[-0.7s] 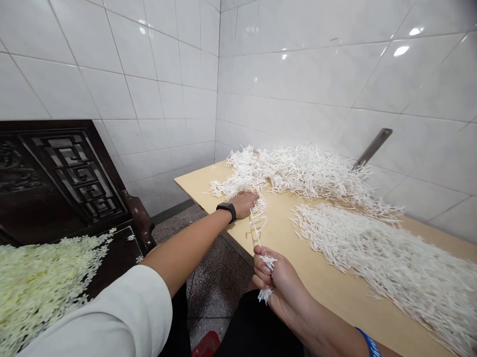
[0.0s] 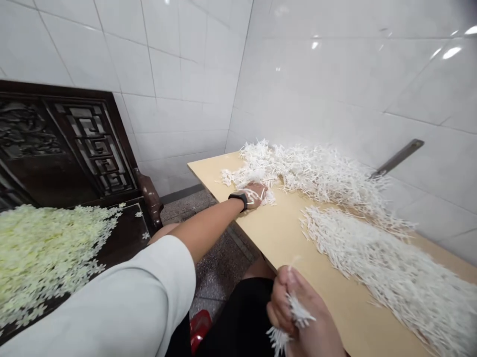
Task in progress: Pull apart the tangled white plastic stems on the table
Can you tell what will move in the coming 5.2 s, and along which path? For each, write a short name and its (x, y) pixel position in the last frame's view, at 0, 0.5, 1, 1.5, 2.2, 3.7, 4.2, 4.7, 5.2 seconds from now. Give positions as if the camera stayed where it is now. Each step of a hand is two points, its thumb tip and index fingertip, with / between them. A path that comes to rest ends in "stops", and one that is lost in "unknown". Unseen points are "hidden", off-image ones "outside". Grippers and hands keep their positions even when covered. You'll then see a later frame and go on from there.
small bunch of white plastic stems: (289, 322) (297, 230) (306, 231) (307, 247) (296, 249) (315, 248) (310, 247) (309, 250) (313, 252)
right hand: (284, 283)/(274, 298) (312, 229)/(306, 229) (316, 234)/(316, 238) (315, 237)/(309, 246) (295, 241)/(292, 257) (317, 241)/(317, 242) (308, 239)/(302, 242) (307, 236)/(305, 248) (315, 236)/(305, 242)

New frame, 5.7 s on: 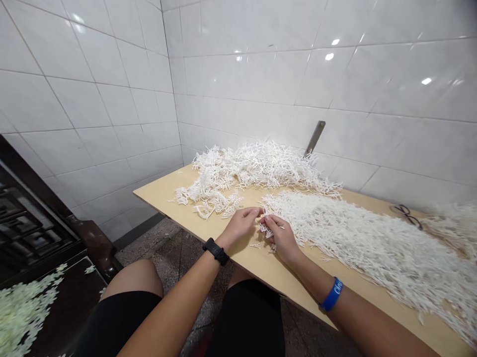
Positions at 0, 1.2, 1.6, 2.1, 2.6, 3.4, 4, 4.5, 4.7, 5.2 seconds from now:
small bunch of white plastic stems: (265, 229) (289, 226) (309, 256) (285, 258) (278, 260) (285, 254) (282, 248) (287, 263) (287, 261) (284, 255)
left hand: (261, 212)/(267, 215) (272, 230)/(272, 231) (275, 237)/(277, 234) (277, 235)/(279, 235) (279, 245)/(280, 244) (282, 247)/(280, 238) (284, 241)/(292, 245) (276, 232)/(281, 229) (286, 243)/(288, 231) (272, 231)/(276, 244)
right hand: (264, 216)/(261, 224) (291, 224)/(290, 210) (308, 244)/(306, 236) (284, 246)/(285, 245) (280, 249)/(281, 245) (279, 248)/(279, 253) (275, 250)/(273, 259) (286, 243)/(285, 252) stops

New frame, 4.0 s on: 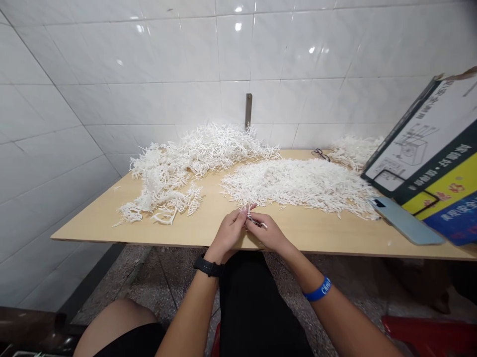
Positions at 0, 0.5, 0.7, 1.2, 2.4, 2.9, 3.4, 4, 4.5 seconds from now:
small bunch of white plastic stems: (250, 216) (257, 225) (256, 224) (254, 221) (253, 223) (257, 228) (256, 228) (248, 203) (251, 213)
left hand: (248, 210)/(257, 210) (241, 206)/(245, 202) (251, 211)/(251, 200) (238, 206)/(245, 215) (236, 205)/(246, 208) (252, 212)/(255, 208) (240, 209)/(244, 205) (218, 204)/(223, 197) (244, 213)/(246, 214)
right hand: (245, 221)/(246, 229) (251, 211)/(253, 218) (252, 210)/(257, 216) (251, 212)/(255, 217) (248, 217)/(251, 233) (249, 213)/(254, 229) (256, 209)/(254, 221) (245, 188)/(242, 195) (250, 200)/(252, 207)

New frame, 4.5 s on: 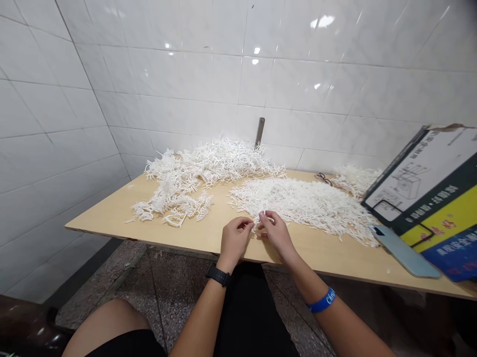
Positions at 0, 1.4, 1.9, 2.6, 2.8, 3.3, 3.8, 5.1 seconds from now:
small bunch of white plastic stems: (259, 224) (256, 227) (248, 230) (259, 226) (260, 227) (259, 226) (261, 224) (273, 220)
left hand: (253, 224)/(254, 225) (249, 216)/(256, 218) (245, 213)/(249, 226) (250, 219)/(248, 213) (245, 221)/(250, 214) (246, 214)/(252, 224) (260, 225)/(260, 215) (250, 215)/(254, 221)
right hand: (260, 212)/(260, 219) (250, 225)/(254, 240) (251, 233)/(255, 251) (258, 221)/(253, 233) (258, 221)/(253, 233) (254, 225)/(261, 244) (252, 230)/(258, 244) (276, 214)/(270, 219)

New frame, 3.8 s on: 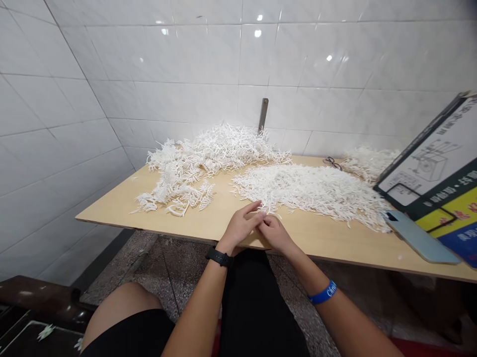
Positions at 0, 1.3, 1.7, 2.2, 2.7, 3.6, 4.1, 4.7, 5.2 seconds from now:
small bunch of white plastic stems: (264, 212) (276, 208) (257, 206) (253, 211) (236, 225) (241, 233) (292, 249) hidden hidden
left hand: (263, 213)/(263, 203) (252, 203)/(257, 210) (216, 203)/(222, 210) (229, 208)/(235, 208) (222, 225)/(227, 214) (240, 216)/(246, 223) (247, 196)/(249, 183) (237, 232)/(240, 217) (202, 268)/(213, 253)
right hand: (254, 218)/(260, 232) (279, 202)/(273, 207) (251, 204)/(247, 210) (251, 209)/(252, 223) (230, 235)/(238, 250) (234, 234)/(253, 250) (275, 242)/(269, 253) (239, 158)/(240, 127) (209, 199)/(206, 193)

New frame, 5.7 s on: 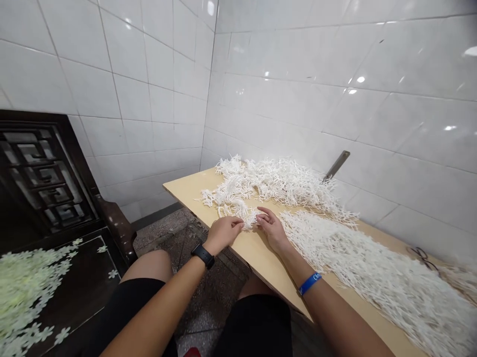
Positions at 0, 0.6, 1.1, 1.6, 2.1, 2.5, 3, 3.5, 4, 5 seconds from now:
tangled clump of white plastic stems: (242, 214) (248, 208) (243, 207) (244, 209) (242, 206) (246, 210) (242, 208) (248, 212) (248, 207) (242, 204)
left hand: (242, 224)/(242, 226) (252, 224)/(249, 226) (250, 224)/(248, 228) (246, 226)/(246, 230) (246, 221)/(245, 223) (249, 228)/(248, 229) (245, 222)/(244, 225) (248, 226)/(249, 228) (254, 215)/(258, 228) (245, 207)/(248, 213)
right hand: (258, 219)/(259, 210) (252, 221)/(253, 225) (247, 226)/(250, 237) (247, 230)/(252, 240) (267, 226)/(265, 230) (248, 231)/(253, 231) (258, 230)/(258, 233) (252, 224)/(256, 232) (252, 221)/(254, 233) (258, 230)/(248, 227)

